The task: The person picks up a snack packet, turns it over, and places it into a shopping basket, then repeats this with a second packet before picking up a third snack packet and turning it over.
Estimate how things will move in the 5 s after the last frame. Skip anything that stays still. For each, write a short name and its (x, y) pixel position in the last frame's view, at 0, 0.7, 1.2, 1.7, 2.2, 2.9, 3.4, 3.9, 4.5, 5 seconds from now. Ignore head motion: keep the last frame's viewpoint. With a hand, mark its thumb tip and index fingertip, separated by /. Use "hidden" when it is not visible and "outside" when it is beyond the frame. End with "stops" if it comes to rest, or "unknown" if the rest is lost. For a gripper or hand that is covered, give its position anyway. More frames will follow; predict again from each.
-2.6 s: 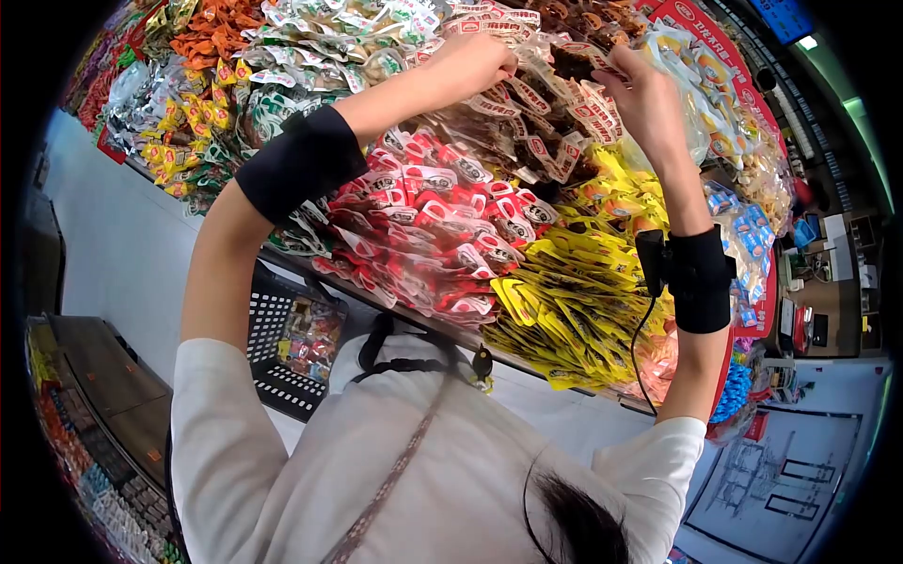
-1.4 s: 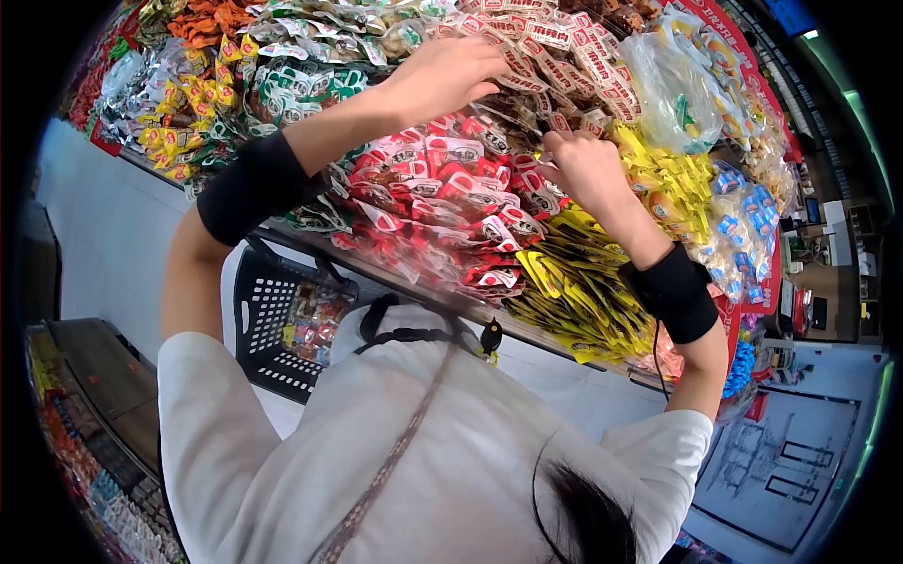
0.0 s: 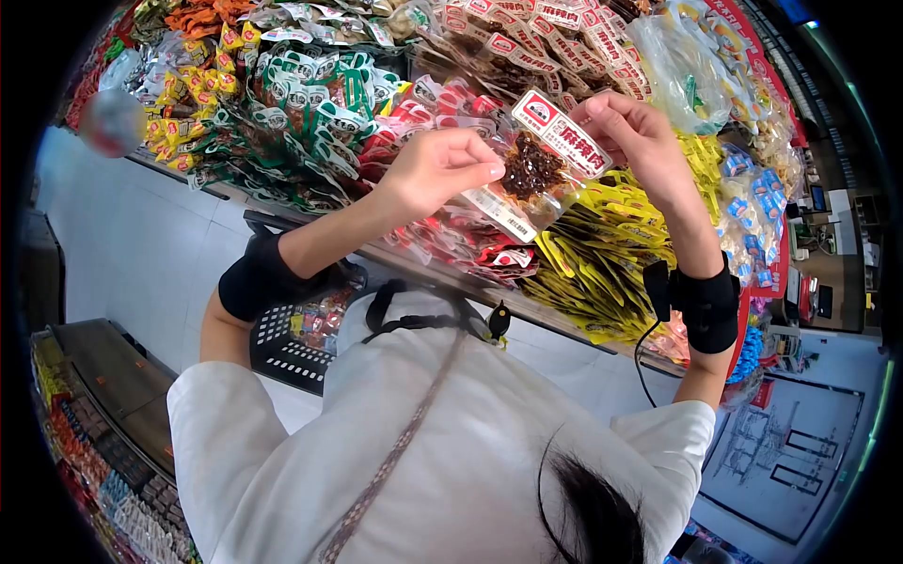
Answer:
clear spicy meat snack packet with red and white label: (536, 166) (530, 146) outside outside outside hidden hidden hidden hidden hidden
left hand: (491, 173)/(489, 171) (480, 161)/(482, 146) (439, 148)/(443, 126) (415, 149)/(418, 130) (402, 155)/(405, 137) (380, 129)/(389, 111) (358, 254)/(362, 229) (287, 459)/(280, 442) (245, 522)/(236, 508) (194, 508)/(192, 494)
right hand: (588, 105)/(572, 120) (562, 147)/(562, 142) outside outside outside (708, 149)/(688, 120) (639, 326)/(611, 294) (561, 378)/(536, 369) (459, 390)/(434, 383) (362, 418)/(346, 410)

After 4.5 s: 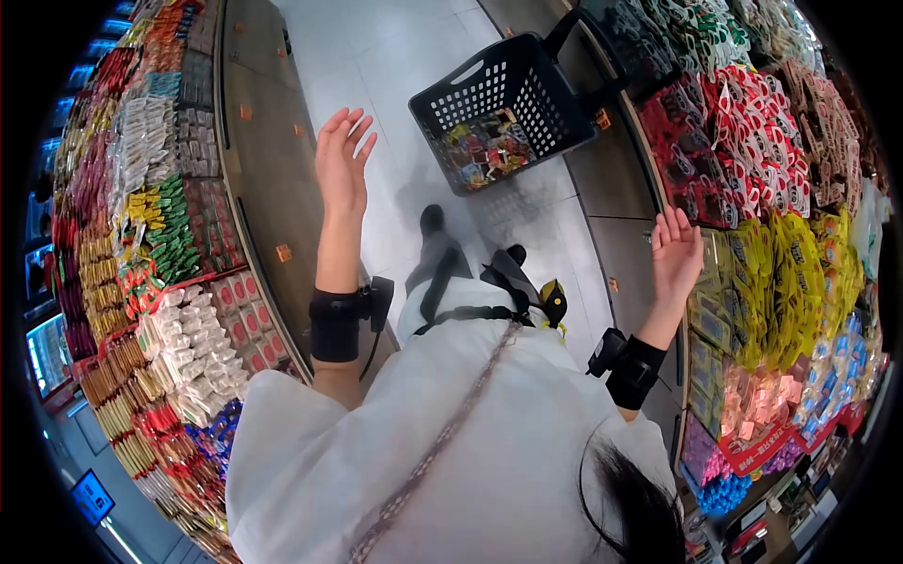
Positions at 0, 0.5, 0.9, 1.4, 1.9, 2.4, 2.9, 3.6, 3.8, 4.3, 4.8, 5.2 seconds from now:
left hand: (344, 124)/(348, 111) (267, 98)/(279, 92) (282, 71)/(297, 66) (330, 31)/(344, 31) (369, 6)/(381, 9) outside/(406, 8) (415, 44)/(424, 52) (428, 67)/(432, 76) (431, 67)/(435, 75) (442, 73)/(445, 81) (447, 85)/(450, 92) (449, 92)/(453, 98)
right hand: (697, 227)/(678, 208) (601, 171)/(581, 157) (569, 169)/(553, 157) (600, 177)/(585, 164) (591, 171)/(580, 161) (535, 141)/(527, 135) (488, 151)/(483, 148) (476, 151)/(470, 148) (479, 148)/(473, 145) (486, 138)/(481, 140) (482, 145)/(482, 149) (481, 152)/(479, 154)

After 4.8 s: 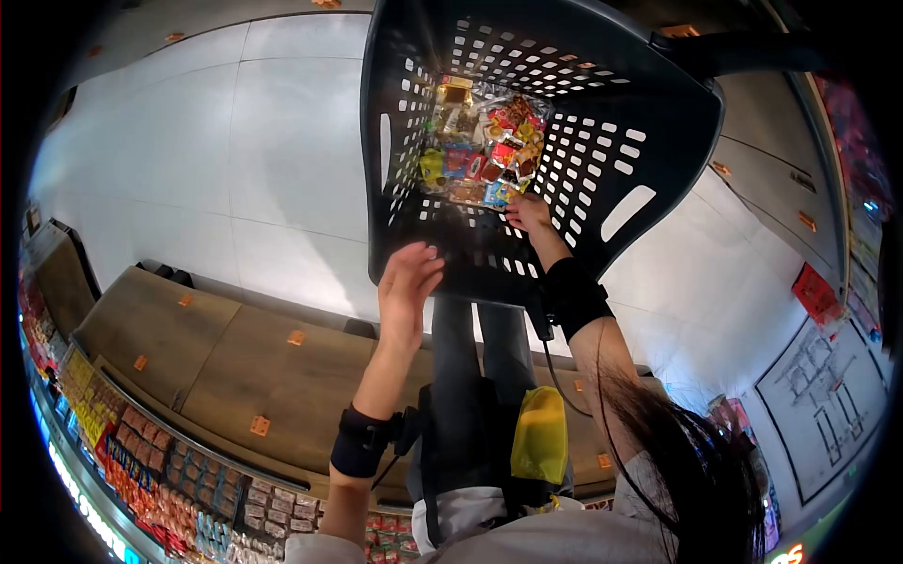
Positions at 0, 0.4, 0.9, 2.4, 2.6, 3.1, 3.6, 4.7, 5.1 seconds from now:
clear spicy meat snack packet with red and white label: hidden hidden hidden (470, 122) (485, 125) (681, 322) hidden hidden hidden
left hand: (410, 256)/(421, 246) (417, 245)/(429, 236) (426, 231)/(435, 221) (435, 197)/(443, 188) (444, 219)/(454, 205) (531, 501)/(544, 465) unknown
right hand: (509, 196)/(510, 196) (508, 193)/(505, 193) (503, 170)/(504, 172) (466, 133)/(473, 127) (480, 131)/(486, 125) (701, 346)/(723, 272) unknown

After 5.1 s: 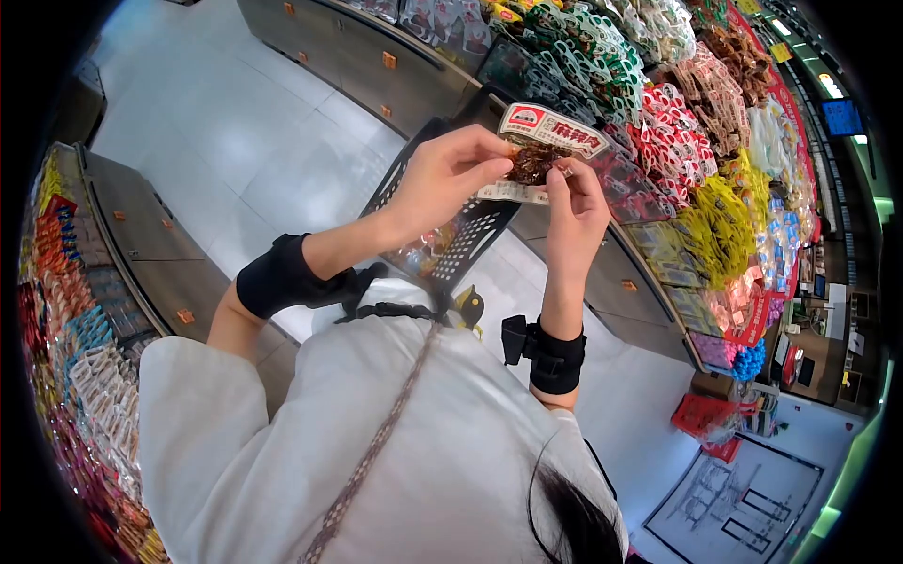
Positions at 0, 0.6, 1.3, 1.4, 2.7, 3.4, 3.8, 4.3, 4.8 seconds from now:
clear spicy meat snack packet with red and white label: (539, 157) (533, 156) (527, 162) (526, 163) (508, 166) (497, 156) (516, 187) (619, 276) (677, 319)
left hand: (504, 166)/(509, 154) (499, 155)/(503, 150) (491, 154)/(497, 152) (490, 154)/(496, 153) (475, 168)/(489, 148) (466, 155)/(478, 142) (492, 187)/(500, 177) (609, 282)/(610, 268) (669, 323)/(671, 312)
right hand: (551, 171)/(557, 159) (542, 177)/(548, 165) (559, 177)/(546, 168) (558, 177)/(543, 166) (544, 172)/(535, 174) (528, 162)/(519, 165) (540, 193)/(534, 196) (630, 284)/(628, 283) (687, 318)/(685, 315)

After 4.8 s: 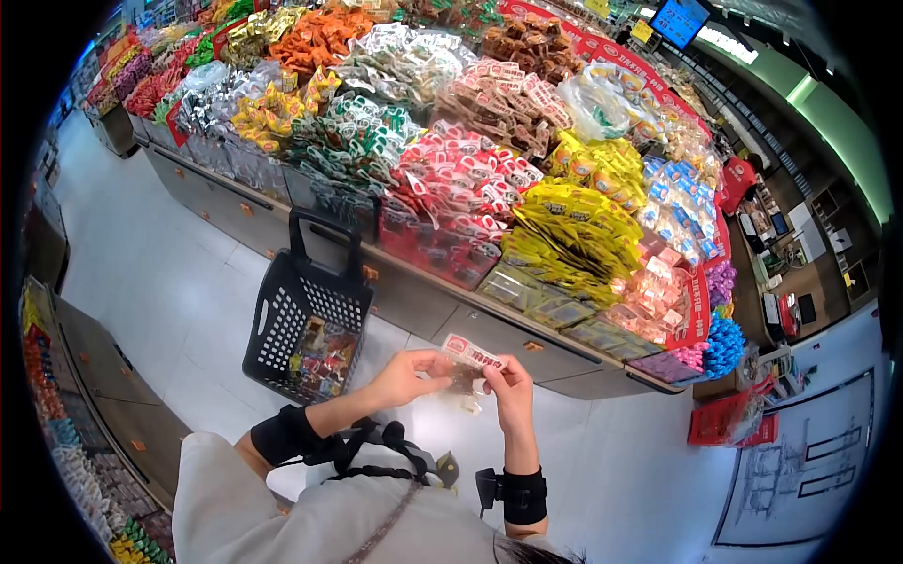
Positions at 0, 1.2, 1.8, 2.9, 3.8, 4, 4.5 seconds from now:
clear spicy meat snack packet with red and white label: (467, 374) (517, 134) (557, 49) (512, 59) (504, 65) (504, 64) (517, 75)
left hand: (450, 384)/(454, 368) (470, 116)/(479, 109) (507, 53)/(509, 51) (494, 62)/(497, 60) (494, 63)/(491, 59) (496, 64)/(494, 59) (513, 64)/(507, 62)
right hand: (485, 367)/(485, 364) (541, 145)/(548, 143) (566, 59)/(574, 60) (526, 62)/(534, 61) (515, 74)/(517, 73) (515, 70)/(516, 69) (541, 90)/(544, 86)

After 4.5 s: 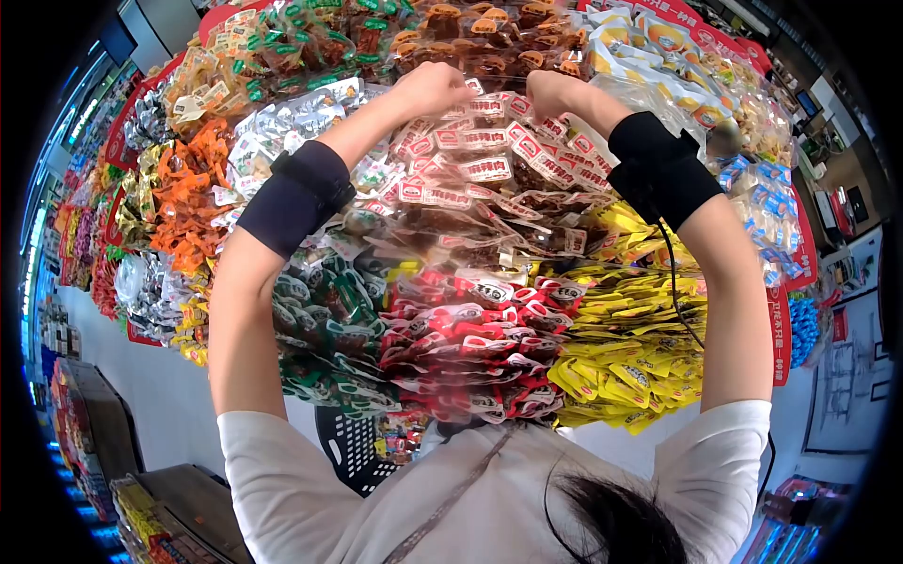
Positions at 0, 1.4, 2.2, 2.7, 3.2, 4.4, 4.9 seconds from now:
clear spicy meat snack packet with red and white label: (487, 110) (445, 125) hidden hidden hidden hidden hidden
black plastic shopping basket: (370, 446) (370, 446) (370, 446) (370, 446) (370, 446) (377, 460) (355, 474)
left hand: (469, 97)/(458, 93) (414, 105)/(408, 81) (296, 358)/(282, 329) (318, 486)/(297, 471) (369, 540)/(360, 534) (363, 532)/(360, 528) (374, 508)/(366, 502)
right hand: (540, 122)/(541, 108) (577, 132)/(580, 120) (540, 381)/(538, 355) (522, 484)/(510, 474) (433, 465)/(425, 456) (350, 420)/(357, 403) (367, 453)/(375, 443)

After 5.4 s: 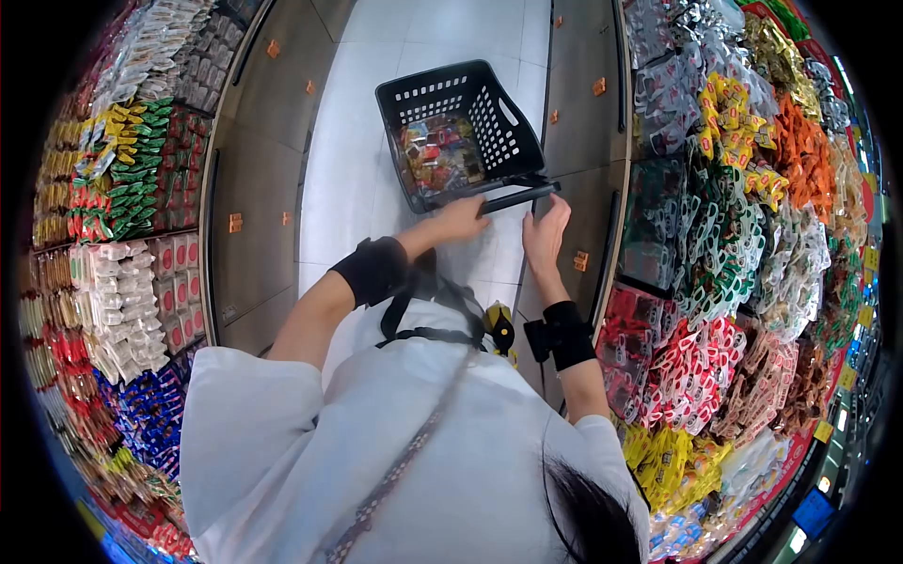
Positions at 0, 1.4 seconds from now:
black plastic shopping basket: (457, 135) (453, 51)
left hand: (488, 221)/(482, 205) (452, 59)/(444, 56)
right hand: (529, 212)/(552, 194) (479, 58)/(478, 62)

